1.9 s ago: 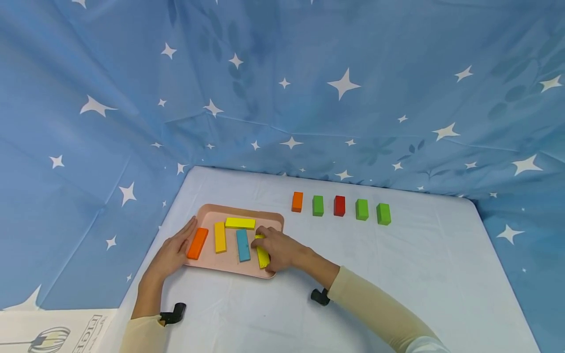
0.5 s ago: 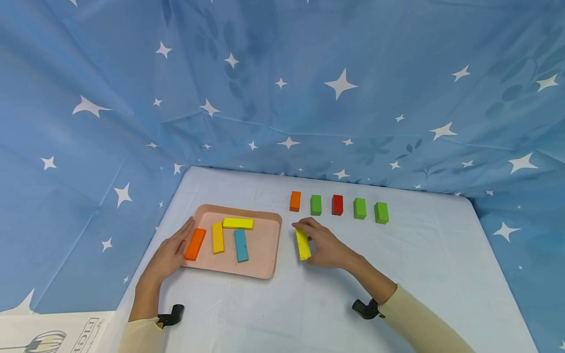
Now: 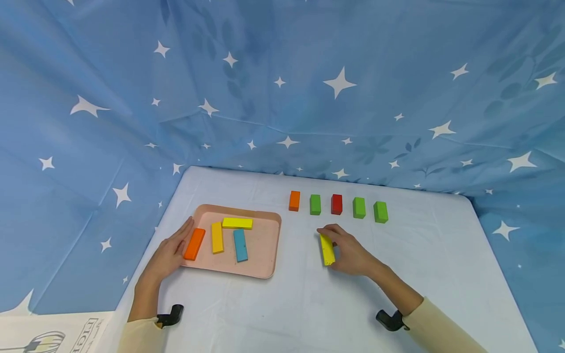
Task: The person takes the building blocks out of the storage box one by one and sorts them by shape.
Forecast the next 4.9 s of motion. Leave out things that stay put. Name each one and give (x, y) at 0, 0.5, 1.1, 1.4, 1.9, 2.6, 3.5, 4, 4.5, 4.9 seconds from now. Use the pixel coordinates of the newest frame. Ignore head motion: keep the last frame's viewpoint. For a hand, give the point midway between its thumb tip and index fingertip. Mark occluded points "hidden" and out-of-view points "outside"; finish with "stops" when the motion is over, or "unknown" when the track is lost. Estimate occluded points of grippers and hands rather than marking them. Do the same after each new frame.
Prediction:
long yellow block: (328, 249) (355, 250) (376, 247) (378, 245) (379, 246) (378, 246) (380, 241) stops
right hand: (327, 249) (356, 249) (377, 247) (379, 246) (380, 246) (380, 247) (311, 223) (278, 220) (258, 227) (241, 244)

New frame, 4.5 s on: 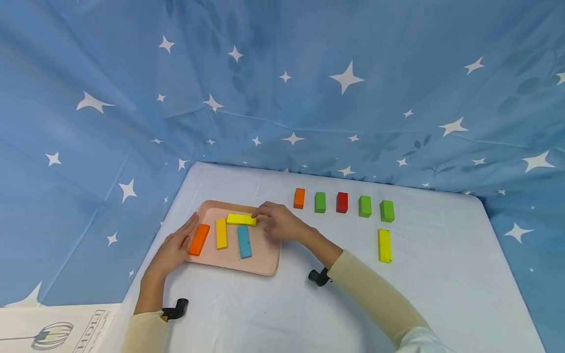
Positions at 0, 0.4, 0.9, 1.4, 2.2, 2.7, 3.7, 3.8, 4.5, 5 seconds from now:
long blue block: (245, 241) (244, 244) (244, 243) (247, 244) (271, 237) (308, 229) (352, 236) (354, 237) (363, 239) (365, 240)
right hand: (262, 224) (245, 241) (241, 249) (245, 251) (268, 240) (307, 231) (351, 237) (354, 237) (364, 241) (364, 242)

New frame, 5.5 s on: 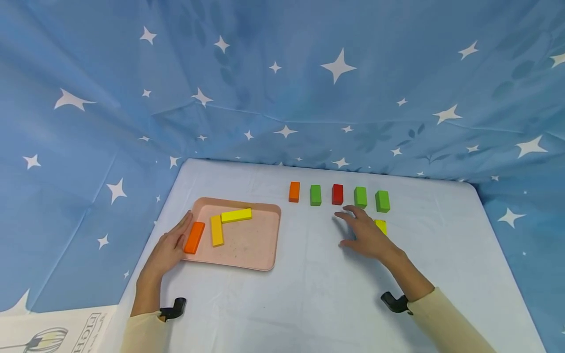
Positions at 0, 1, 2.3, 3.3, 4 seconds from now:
right hand: (343, 229) (265, 217) (235, 225) (238, 223) (243, 224)

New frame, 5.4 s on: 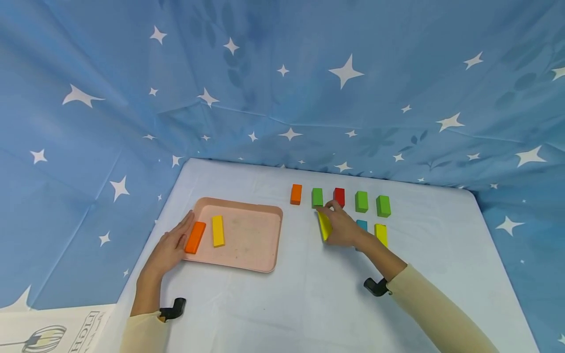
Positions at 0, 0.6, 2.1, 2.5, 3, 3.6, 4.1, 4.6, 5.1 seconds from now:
long yellow block: (324, 226) (337, 230) hidden (334, 231) stops
long golden yellow block: (218, 231) (218, 231) (218, 231) (218, 231) (218, 231) (216, 232) (215, 233) (217, 233) (232, 226)
right hand: (326, 226) (336, 233) (316, 225) (283, 224) (236, 234) (216, 239) (218, 241) (221, 237) (234, 227)

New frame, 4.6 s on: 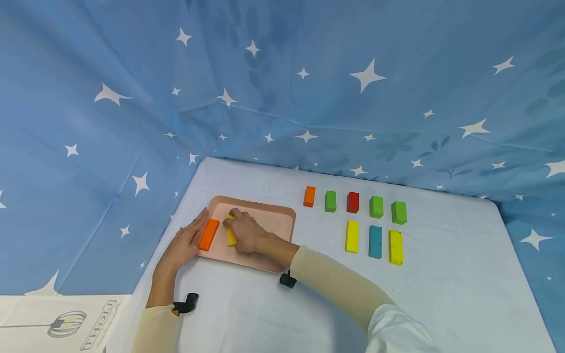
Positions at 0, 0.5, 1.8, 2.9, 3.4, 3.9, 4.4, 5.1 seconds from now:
long golden yellow block: (230, 231) (246, 226) (326, 236) stops
right hand: (234, 236) (247, 227) (327, 236) (329, 237) (305, 226) (266, 224) (239, 231) (216, 240)

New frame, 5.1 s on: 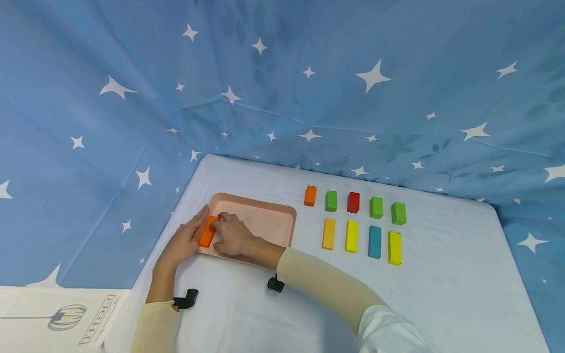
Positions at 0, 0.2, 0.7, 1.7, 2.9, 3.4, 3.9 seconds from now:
long orange block: (208, 231) (208, 231) (213, 233) (216, 234) (270, 225) (309, 221) (306, 229)
right hand: (217, 237) (215, 238) (217, 239) (219, 240) (271, 232) (309, 224) (307, 234)

